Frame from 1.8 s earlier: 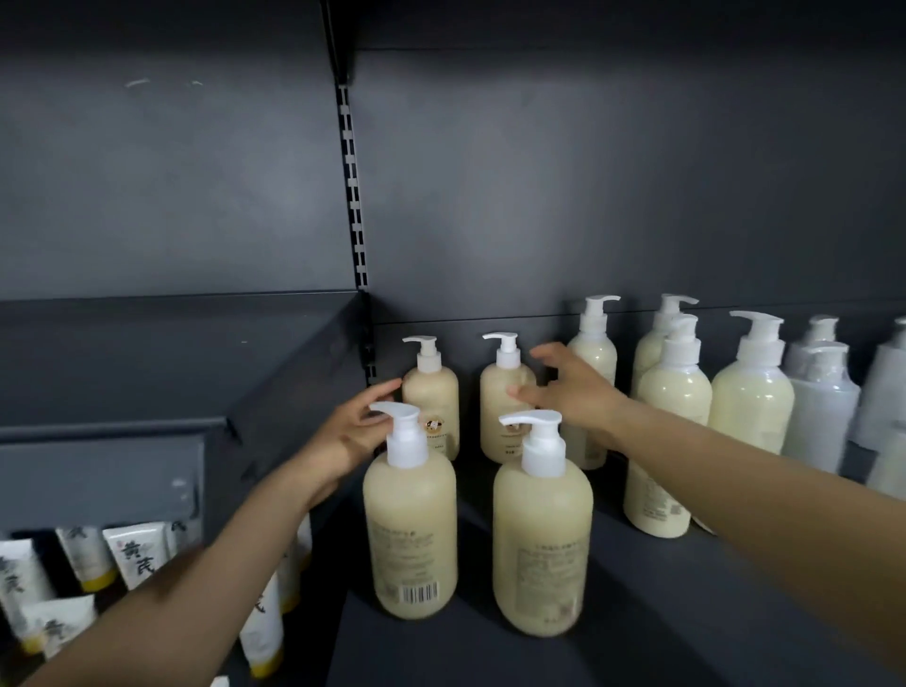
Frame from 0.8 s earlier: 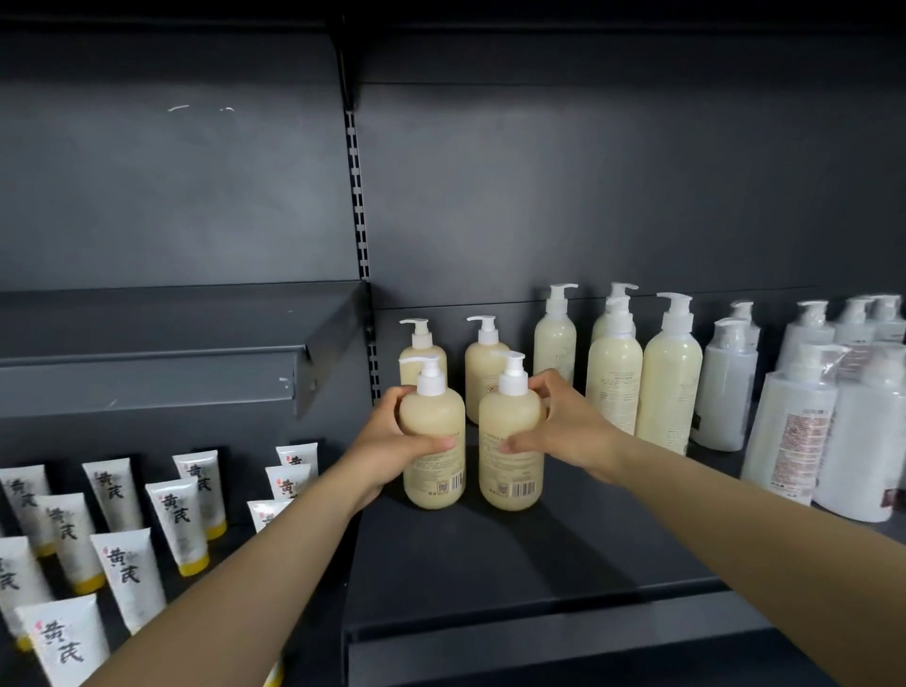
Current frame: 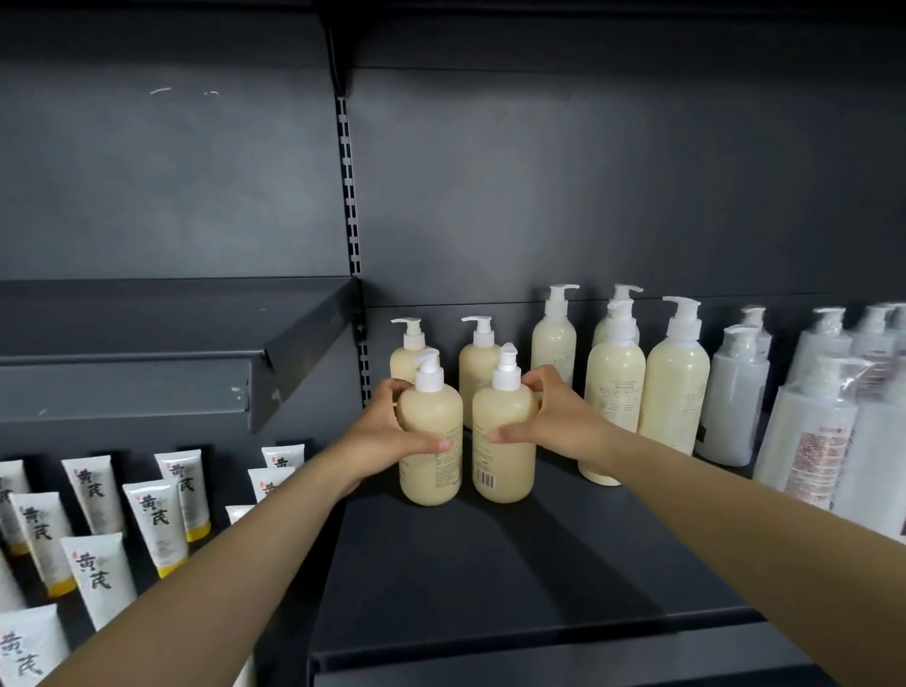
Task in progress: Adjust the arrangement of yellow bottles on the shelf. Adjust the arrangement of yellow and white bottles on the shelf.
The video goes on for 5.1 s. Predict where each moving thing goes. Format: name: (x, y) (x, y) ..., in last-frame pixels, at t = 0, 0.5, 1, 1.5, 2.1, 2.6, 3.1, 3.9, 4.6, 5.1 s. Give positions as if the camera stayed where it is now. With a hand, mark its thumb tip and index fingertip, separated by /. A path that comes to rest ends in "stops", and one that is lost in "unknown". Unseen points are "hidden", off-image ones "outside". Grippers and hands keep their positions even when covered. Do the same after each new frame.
short yellow pump bottle: (430, 438) (425, 431) (425, 429) (423, 420) (420, 413) (423, 427) stops
short yellow pump bottle: (504, 435) (497, 432) (493, 429) (495, 420) (491, 410) stops
tall pale yellow pump bottle: (553, 351) (553, 351) (553, 351) (553, 351) (553, 351) (553, 351) (553, 351) (548, 368) stops
tall pale yellow pump bottle: (610, 329) (610, 329) (610, 329) (610, 329) (610, 329) (610, 329) (610, 329) (625, 345) stops
left hand: (450, 443)/(419, 387) (449, 421)/(427, 377) (440, 420)/(434, 383) (439, 418)/(429, 378) (426, 410)/(422, 372) (453, 395)/(438, 349) (562, 308)/(548, 267) (554, 298)/(559, 283) (545, 295)/(552, 288) (557, 291)/(538, 292)
right hand: (487, 435)/(510, 383) (489, 419)/(503, 381) (492, 417)/(483, 381) (478, 415)/(488, 370) (467, 404)/(491, 359) (541, 392)/(535, 339) (667, 273)/(648, 244) (632, 307)/(607, 302) (629, 319)/(615, 309) (615, 318)/(612, 308)

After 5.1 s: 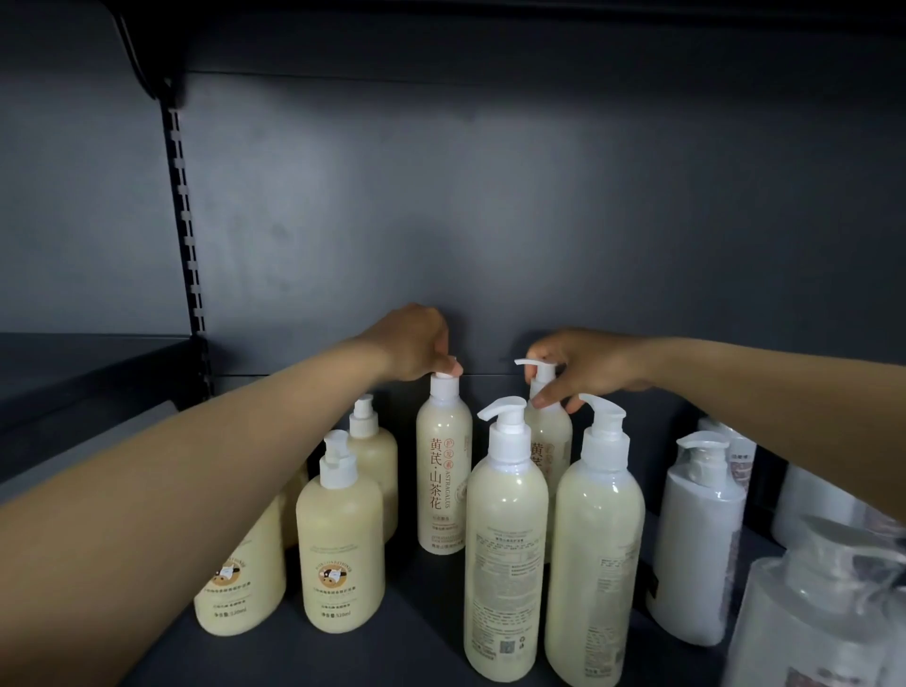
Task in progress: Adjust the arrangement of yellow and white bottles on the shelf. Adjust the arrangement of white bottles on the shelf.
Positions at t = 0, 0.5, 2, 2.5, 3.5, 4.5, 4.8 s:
tall pale yellow pump bottle: (443, 465) (444, 466) (442, 387) stops
tall pale yellow pump bottle: (546, 450) (545, 451) (644, 479) stops
tall pale yellow pump bottle: (505, 554) (505, 554) (507, 562) (468, 545) (449, 527) (494, 554) (494, 554)
tall pale yellow pump bottle: (595, 559) (595, 559) (598, 570) (582, 563) (547, 531) stops
white pump bottle: (698, 547) (698, 547) (698, 547) (698, 547) (698, 547) (698, 547) (710, 499)
left hand: (460, 365)/(438, 365) (460, 367)/(445, 364) (506, 471)/(541, 418) (484, 452)/(491, 410) (472, 444)/(446, 420) (743, 449)/(735, 388) (720, 456)/(728, 438)
right hand: (535, 407)/(534, 391) (534, 404)/(530, 388) (622, 492)/(580, 457) (584, 486)/(578, 455) (538, 484)/(532, 447) (843, 419)/(796, 372) (796, 430)/(736, 389)

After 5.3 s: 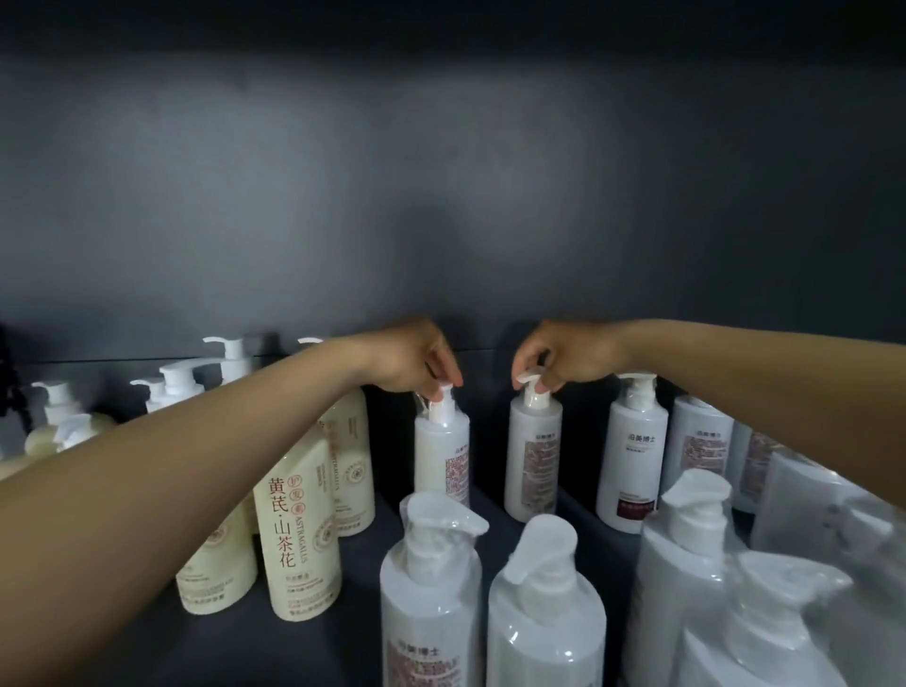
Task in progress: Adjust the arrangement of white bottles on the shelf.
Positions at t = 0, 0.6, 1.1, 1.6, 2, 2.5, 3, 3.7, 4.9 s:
white pump bottle: (442, 456) (429, 455) (419, 460) (420, 457) (419, 456) (449, 491) stops
white pump bottle: (534, 453) (524, 464) (520, 465) (514, 461) (512, 460) (511, 440) stops
white pump bottle: (430, 616) (430, 616) (430, 616) (430, 616) (430, 616) (430, 616) (430, 651) (412, 632) (402, 554)
white pump bottle: (546, 626) (546, 626) (546, 626) (546, 626) (546, 626) (546, 626) (537, 672) (538, 665) (531, 531)
left hand: (439, 396)/(458, 380) (414, 409)/(448, 382) (431, 390)/(435, 388) (424, 382)/(440, 377) (422, 380)/(438, 373) (433, 388)/(454, 355) (421, 573)/(479, 510) (421, 514)/(444, 479) (426, 461)/(420, 453)
right hand: (535, 389)/(515, 386) (554, 405)/(500, 393) (521, 394)/(501, 383) (526, 398)/(512, 389) (517, 404)/(510, 391) (513, 394)/(493, 361) (574, 643)/(495, 560) (550, 615)/(493, 569) (543, 500)/(517, 446)

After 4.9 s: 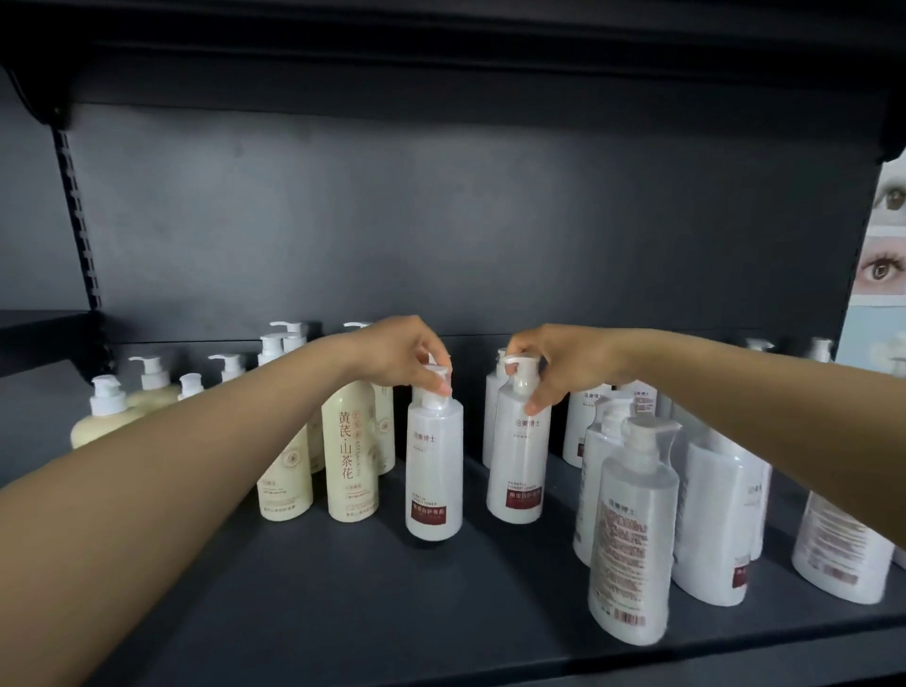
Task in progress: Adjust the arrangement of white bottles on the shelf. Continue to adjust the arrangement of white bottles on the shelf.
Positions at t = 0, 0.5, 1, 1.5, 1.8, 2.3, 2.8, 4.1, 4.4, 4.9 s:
white pump bottle: (585, 418) (585, 418) (585, 418) (585, 418) (588, 414) (578, 414) (570, 411) (579, 410) (585, 398) (585, 398)
left hand: (454, 390)/(451, 385) (452, 389)/(426, 385) (486, 349)/(480, 322) (605, 341)/(602, 318) (598, 361)/(598, 349) (583, 357)/(587, 349) (571, 358)/(577, 351) (571, 360)/(576, 349) (587, 354)/(584, 326) (641, 399)/(650, 389)
right hand: (527, 412)/(510, 382) (527, 423)/(513, 396) (574, 358)/(558, 333) (671, 356)/(639, 332) (653, 360)/(626, 352) (642, 356)/(627, 357) (656, 355)/(618, 355) (639, 377)/(633, 361) (654, 353)/(633, 334) (709, 369)/(687, 366)

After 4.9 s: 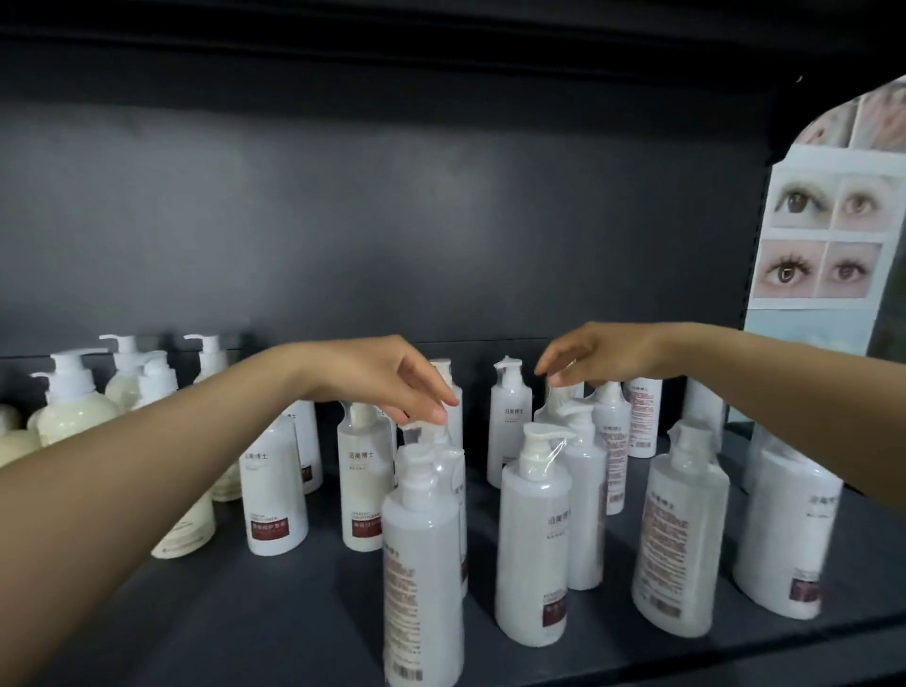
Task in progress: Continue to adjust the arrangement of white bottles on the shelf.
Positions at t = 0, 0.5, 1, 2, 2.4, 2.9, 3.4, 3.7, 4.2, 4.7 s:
white pump bottle: (444, 489) (440, 485) (444, 455) stops
white pump bottle: (556, 421) (556, 420) (534, 423) (525, 432) (527, 414) stops
white pump bottle: (565, 391) (565, 391) (565, 391) (565, 391) (565, 391) (565, 391) (565, 391) (569, 395) (575, 401) (579, 404)
left hand: (446, 420)/(464, 407) (443, 424)/(454, 413) (445, 382)/(462, 377) (440, 394)/(465, 392) (437, 403)/(467, 385) (572, 334)/(579, 318) (572, 358)/(577, 344) (565, 358)/(573, 353) (557, 353)/(576, 351) (574, 364)/(565, 369)
right hand: (548, 382)/(535, 379) (553, 404)/(538, 393) (535, 383)/(522, 377) (524, 401)/(511, 393) (536, 380)/(513, 370) (664, 335)/(646, 319) (666, 362)/(635, 346) (654, 358)/(634, 353) (639, 361)/(640, 360) (652, 375)/(643, 366)

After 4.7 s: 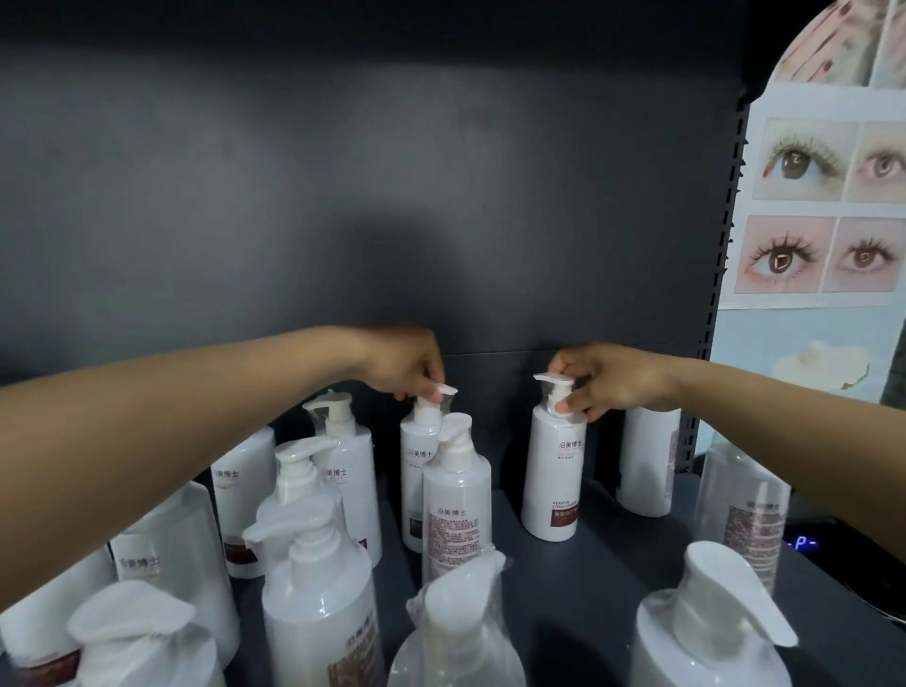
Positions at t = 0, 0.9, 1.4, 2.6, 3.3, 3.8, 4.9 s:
white pump bottle: (422, 465) (436, 467) (435, 474) (486, 535) stops
white pump bottle: (553, 462) (568, 476) (568, 481) (558, 487) stops
white pump bottle: (456, 507) (456, 507) (456, 507) (455, 508) (428, 516) (425, 514) (428, 508)
white pump bottle: (740, 513) (740, 513) (740, 513) (776, 549) (611, 556) (596, 569) (603, 577)
left hand: (441, 398)/(436, 402) (459, 405)/(455, 416) (456, 407)/(456, 417) (448, 469)/(490, 437) (456, 455)/(442, 458) (454, 451)/(417, 453) (435, 465)/(456, 435)
right hand: (559, 411)/(552, 396) (569, 420)/(558, 405) (566, 422)/(554, 406) (751, 502)/(695, 443) (601, 504)/(549, 448) (557, 487)/(560, 455) (582, 516)/(560, 453)

